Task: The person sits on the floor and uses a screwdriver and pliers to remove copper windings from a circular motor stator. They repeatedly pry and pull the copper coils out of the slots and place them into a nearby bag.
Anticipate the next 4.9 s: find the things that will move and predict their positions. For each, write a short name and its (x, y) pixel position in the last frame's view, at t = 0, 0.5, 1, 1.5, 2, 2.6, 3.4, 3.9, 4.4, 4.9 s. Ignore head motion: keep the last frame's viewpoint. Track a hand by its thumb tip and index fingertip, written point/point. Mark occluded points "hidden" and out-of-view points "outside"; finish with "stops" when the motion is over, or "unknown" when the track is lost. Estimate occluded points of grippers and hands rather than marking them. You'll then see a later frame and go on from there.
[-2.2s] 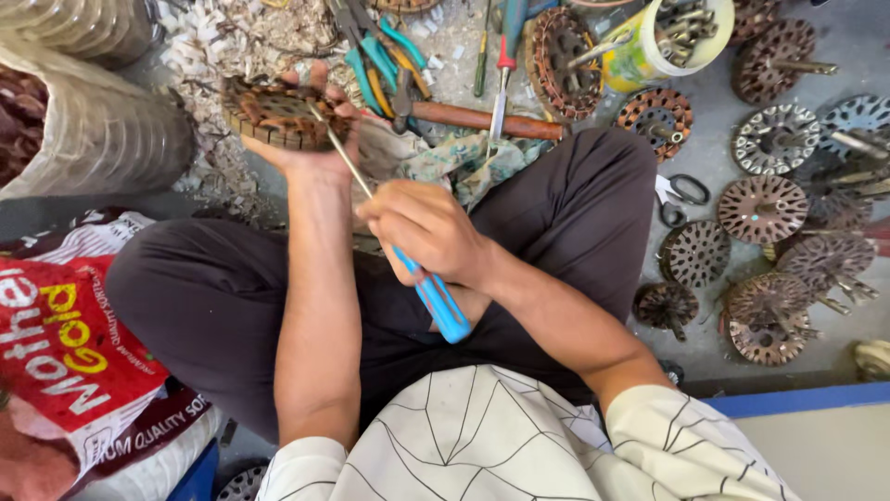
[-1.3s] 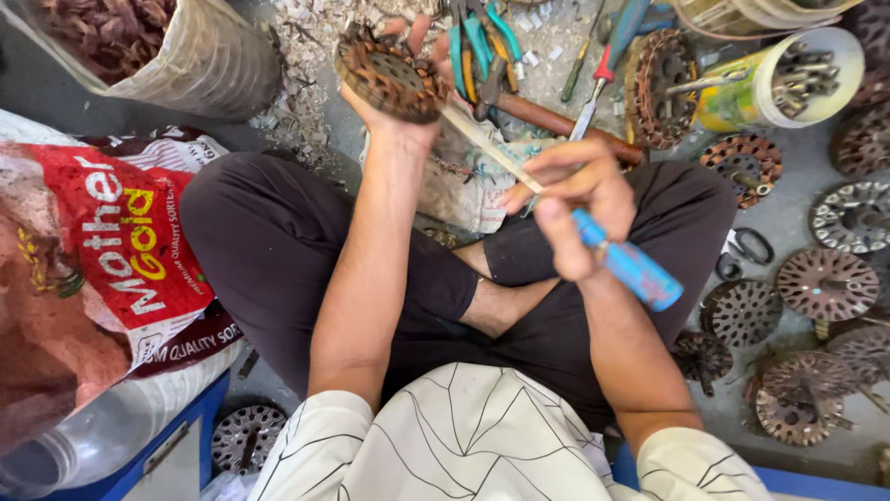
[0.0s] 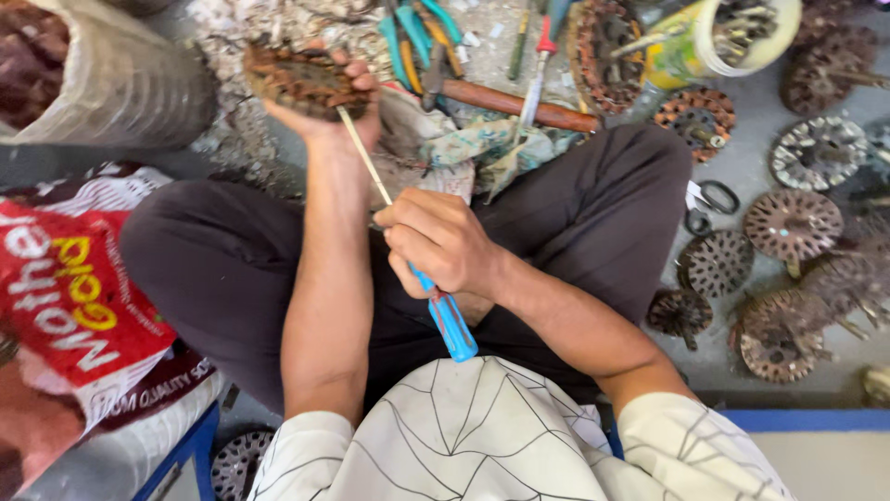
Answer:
round motor stator with copper windings: (305, 81) (320, 86) (324, 89) (317, 85) (317, 81) (320, 80) (322, 81) (326, 79) (335, 80) (296, 97)
blue-handled screwdriver: (410, 248) (445, 250) (401, 263) (453, 254) (443, 252) (423, 245) (442, 259) (432, 258) (472, 249) (488, 120)
left hand: (261, 66)/(315, 43) (277, 65)/(333, 45) (265, 72)/(326, 48) (285, 70)/(331, 53) (285, 64)/(333, 51) (287, 69)/(334, 56) (288, 69)/(342, 54) (277, 61)/(335, 42) (289, 55)/(347, 36) (240, 94)/(285, 67)
right hand: (397, 242)/(405, 241) (424, 244)/(433, 241) (388, 277)/(389, 263) (439, 241)/(446, 244) (434, 245)/(442, 247) (412, 230)/(421, 241) (430, 245)/(438, 247) (420, 248)/(434, 254) (446, 233)/(454, 238) (493, 102)/(489, 90)

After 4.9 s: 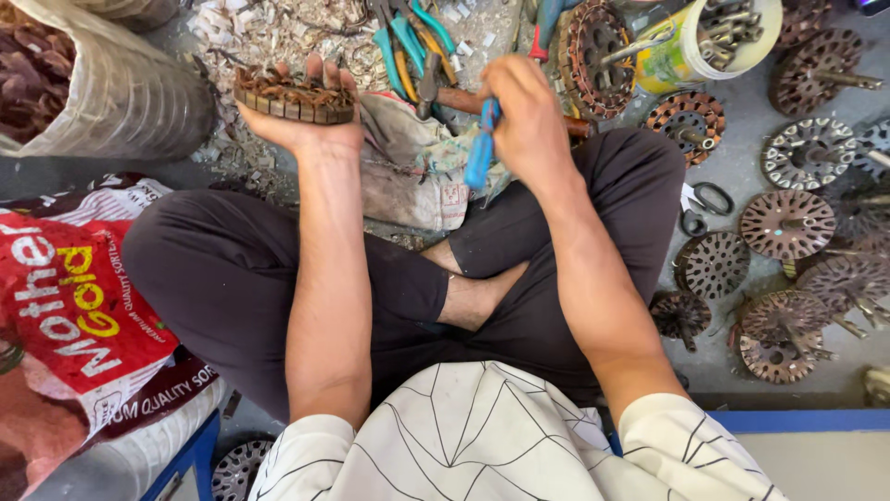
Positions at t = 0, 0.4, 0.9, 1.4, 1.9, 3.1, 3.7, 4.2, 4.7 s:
round motor stator with copper windings: (293, 97) (302, 87) (299, 84) (303, 77) (304, 69) (300, 75) (307, 76) (308, 100) (306, 81)
blue-handled screwdriver: (489, 118) (507, 86) stops
teal-handled cutting pliers: (392, 35) (392, 35) (392, 21) (525, 17) (467, 137) (399, 192) (395, 195) (392, 215) (391, 195)
left hand: (236, 94)/(283, 66) (247, 78)/(294, 53) (240, 73)/(285, 48) (238, 60)/(296, 25) (224, 53)/outside (272, 57)/(308, 17) (286, 56)/(335, 21) (262, 71)/(332, 34) (229, 55)/(296, 15)
right hand: (494, 102)/(490, 89) (449, 73)/(451, 60) (390, 55)/(408, 39) (520, 33)/(531, 5) (462, 210)/(449, 150) (425, 207)/(403, 218) (417, 213)/(405, 223) (399, 223)/(389, 263) (381, 234)/(399, 238)

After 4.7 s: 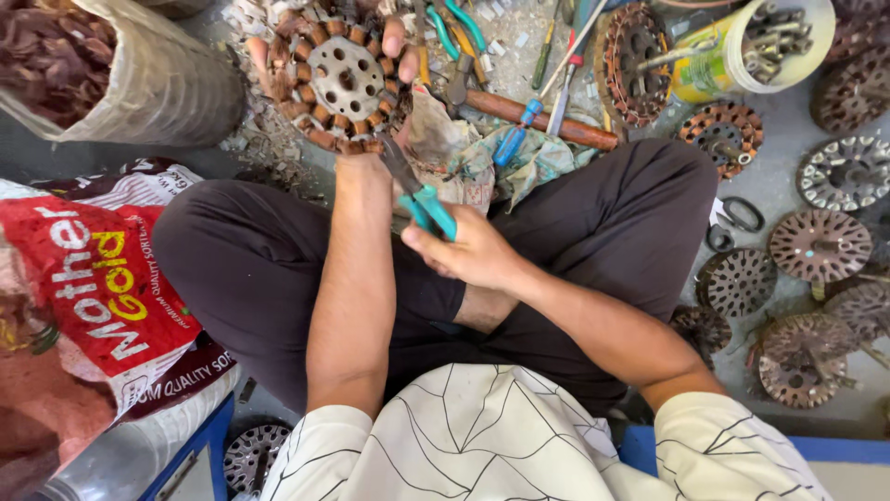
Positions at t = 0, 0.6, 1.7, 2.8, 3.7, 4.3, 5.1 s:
teal-handled cutting pliers: (417, 198) (429, 192) (442, 173) (449, 164) (451, 180) (452, 166) (432, 170)
left hand: (267, 51)/(336, 14) (293, 55)/(330, 23) (273, 42)/(344, 21) (282, 36)/(357, 20) (307, 47)/(352, 19) (298, 37)/(375, 22) (329, 49)/(387, 24)
right hand: (405, 236)/(422, 240) (457, 212)/(435, 230) (424, 207)/(451, 207) (450, 184)/(466, 210) (450, 202)/(456, 197) (449, 187)/(451, 176) (436, 191)/(430, 213)

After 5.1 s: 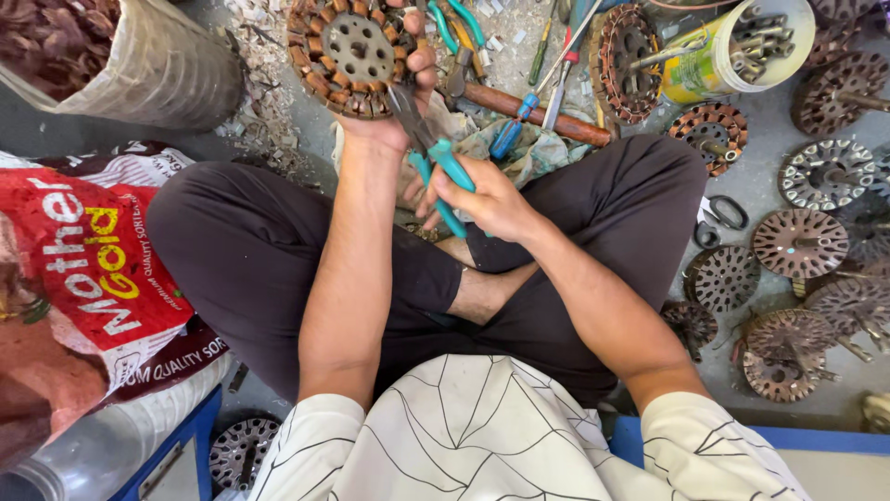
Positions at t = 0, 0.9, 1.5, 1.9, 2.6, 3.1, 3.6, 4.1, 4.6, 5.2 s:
round motor stator with copper windings: (352, 53) (342, 69) (369, 70) (365, 69) (377, 54) (351, 60) (348, 58) (369, 62) (360, 60) (357, 61)
teal-handled cutting pliers: (431, 156) (445, 181) (450, 180) (440, 183) (457, 178) (461, 149) (453, 158) stops
left hand: (333, 32)/(391, 9) (332, 23)/outside (361, 22)/(434, 12) (362, 22)/(417, 21) (344, 14)/outside (344, 24)/(385, 2) (320, 31)/(362, 8) (320, 15)/(381, 8) (321, 30)/(381, 8) (300, 11)/(378, 10)
right hand: (435, 176)/(428, 200) (466, 196)/(448, 228) (461, 191)/(465, 222) (434, 199)/(448, 225) (448, 193)/(462, 185) (455, 174)/(452, 159) (449, 181)/(450, 164) (447, 183)/(449, 182) (445, 184)/(457, 193) (447, 183)/(458, 170)

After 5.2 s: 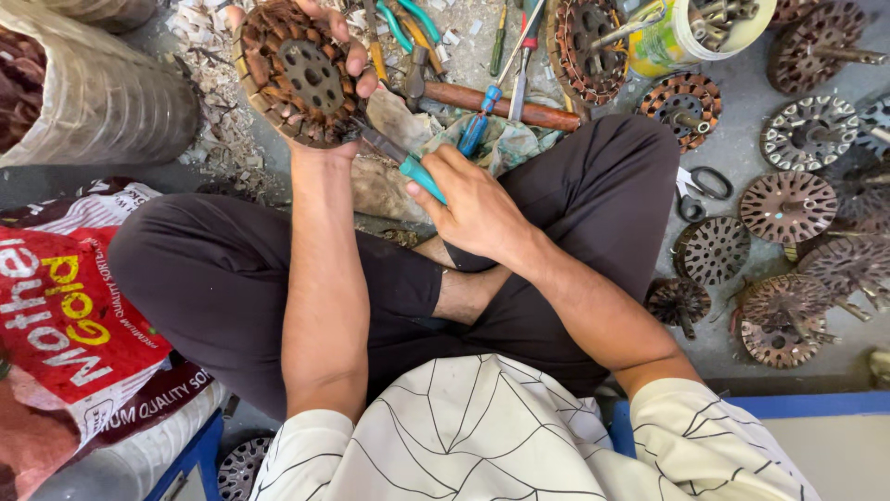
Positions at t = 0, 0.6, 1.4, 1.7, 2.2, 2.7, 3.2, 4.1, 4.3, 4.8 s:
round motor stator with copper windings: (299, 75) (306, 74) (288, 77) (256, 82) (279, 69) (283, 77) (277, 94) (295, 102) (290, 103) (304, 106)
teal-handled cutting pliers: (410, 167) (411, 166) (400, 177) (447, 117) (412, 158) (395, 183) (386, 199) (395, 212) (387, 215) (387, 227)
left hand: (232, 31)/(311, 21) (242, 30)/(318, 24) (219, 43)/(299, 25) (252, 46)/(285, 29) (260, 48)/(304, 10) (284, 44)/(324, 17) (272, 47)/(326, 39) (297, 48)/(352, 62) (282, 24)/(339, 60) (307, 49)/(353, 65)
right hand: (411, 189)/(422, 173) (408, 182)/(417, 179) (400, 187)/(412, 221) (455, 150)/(460, 164) (417, 187)/(407, 185) (423, 195)/(402, 223) (421, 205)/(407, 240) (393, 234)/(402, 249) (393, 255)/(374, 244) (373, 280)/(398, 282)

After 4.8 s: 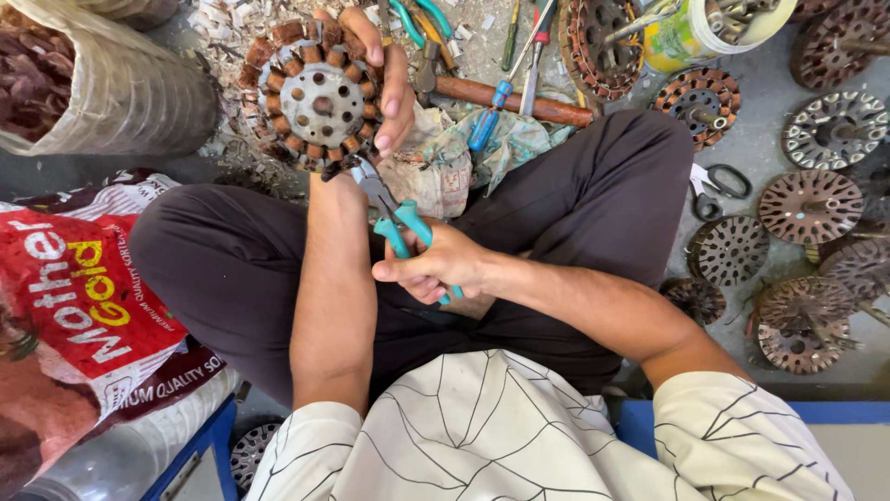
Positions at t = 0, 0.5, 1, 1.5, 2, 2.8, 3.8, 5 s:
round motor stator with copper windings: (316, 97) (286, 94) (283, 102) (315, 81) (297, 97) (292, 96) (299, 100) (303, 85)
teal-handled cutting pliers: (396, 218) (389, 203) (393, 209) (397, 228) (477, 330) (418, 201) (414, 180) (406, 179)
left hand: (319, 41)/(364, 57) (294, 50)/(321, 40) (285, 55)/(327, 62) (309, 26)/(346, 3) (308, 82)/(329, 58) (288, 58)/(309, 63) (274, 75)/(305, 55) (262, 31)/(315, 29)
right hand: (382, 271)/(406, 273) (390, 238)/(390, 230) (400, 222)/(405, 244) (388, 257)/(403, 253) outside/(561, 418) (436, 238)/(429, 208) (413, 205)/(412, 186) (391, 232)/(422, 217)

